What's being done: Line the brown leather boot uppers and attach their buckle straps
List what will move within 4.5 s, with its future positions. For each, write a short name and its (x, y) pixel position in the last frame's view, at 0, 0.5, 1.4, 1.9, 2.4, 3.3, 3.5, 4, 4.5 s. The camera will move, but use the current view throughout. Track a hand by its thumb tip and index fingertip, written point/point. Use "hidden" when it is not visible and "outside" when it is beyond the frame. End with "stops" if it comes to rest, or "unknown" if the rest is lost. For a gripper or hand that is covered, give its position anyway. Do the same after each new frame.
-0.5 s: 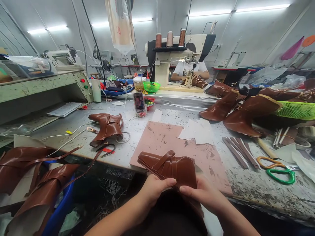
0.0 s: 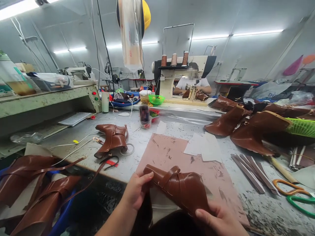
brown leather boot upper with buckle strap: (180, 187) (163, 151) (173, 163) (172, 169) (167, 165) (169, 168) (168, 167) (165, 165) (165, 171)
left hand: (157, 172)/(159, 169) (168, 189)/(167, 187) (167, 159)/(164, 158) (170, 181)/(171, 168) (176, 192)/(181, 180) (169, 184)/(170, 184) (173, 186)/(180, 184) (178, 192)/(180, 179) unknown
right hand: (196, 210)/(195, 221) (204, 143)/(199, 132) (230, 213)/(221, 200) (201, 184)/(199, 187) (180, 185)/(177, 187) (190, 188)/(184, 184) (190, 182)/(186, 183) (183, 191)/(175, 177) (176, 221)/(172, 220)

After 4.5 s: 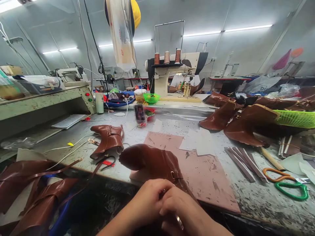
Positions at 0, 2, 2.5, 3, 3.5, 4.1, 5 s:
right hand: (169, 213)/(164, 212) (180, 203)/(174, 204) (180, 196)/(175, 194) (180, 199)/(172, 187) (182, 193)/(177, 195) (183, 200)/(176, 199) (178, 200)/(173, 207)

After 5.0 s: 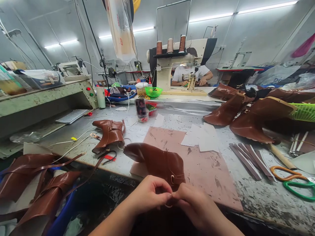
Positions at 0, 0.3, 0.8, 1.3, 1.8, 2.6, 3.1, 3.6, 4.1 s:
left hand: (173, 197)/(174, 200) (173, 188)/(171, 190) (170, 179)/(170, 186) (173, 185)/(175, 190) (174, 185)/(174, 192) (172, 183)/(173, 191) (173, 181)/(173, 189) (167, 177)/(168, 183) (165, 174)/(165, 180)
right hand: (177, 198)/(171, 204) (178, 197)/(173, 193) (179, 185)/(176, 185) (186, 191)/(174, 186) (177, 192)/(176, 196) (183, 189)/(176, 191) (175, 189)/(175, 197) (175, 184)/(177, 203) (175, 187)/(175, 201)

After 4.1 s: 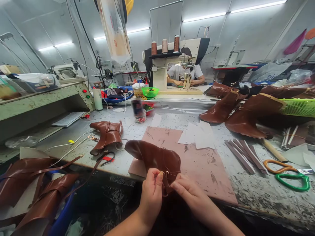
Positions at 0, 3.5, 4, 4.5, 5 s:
brown leather boot upper with buckle strap: (159, 163) hidden hidden (160, 135) (160, 135)
black boot lining with tan edge: hidden outside outside outside (260, 153)
right hand: (171, 184)/(171, 198) outside (290, 219)/(298, 207) outside unknown

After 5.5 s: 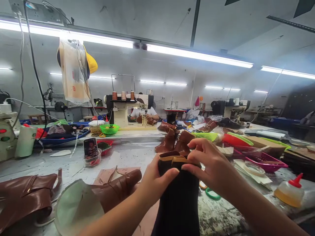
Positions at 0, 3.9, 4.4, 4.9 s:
brown leather boot upper with buckle strap: (106, 195) hidden outside outside
black boot lining with tan edge: (178, 195) hidden hidden (105, 189)

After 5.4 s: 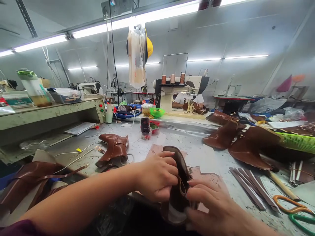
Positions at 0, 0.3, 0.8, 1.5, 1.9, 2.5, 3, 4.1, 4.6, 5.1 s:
brown leather boot upper with buckle strap: (176, 193) (179, 193) (183, 191) (189, 191) (193, 191) (191, 194) (189, 192) (187, 192) (182, 195) (189, 209)
black boot lining with tan edge: (178, 170) (181, 169) (185, 167) (194, 168) (201, 170) (194, 167) (193, 165) (189, 165) (183, 163) (177, 174)
left hand: (168, 192)/(168, 190) (184, 217)/(177, 193) (181, 205)/(175, 192) (191, 179)/(180, 173) (201, 212)/(199, 185) (187, 191)/(187, 179) (189, 187)/(188, 180) (177, 193)/(179, 193) (169, 194)/(179, 197) (156, 205)/(163, 210)
right hand: (189, 213)/(192, 218) (189, 202)/(194, 212) (196, 196)/(199, 206) (210, 197)/(213, 209) (211, 192)/(219, 202) (206, 184)/(214, 193) (206, 184)/(213, 192) (198, 185)/(202, 196) (189, 185)/(192, 194) (191, 196)/(199, 199)

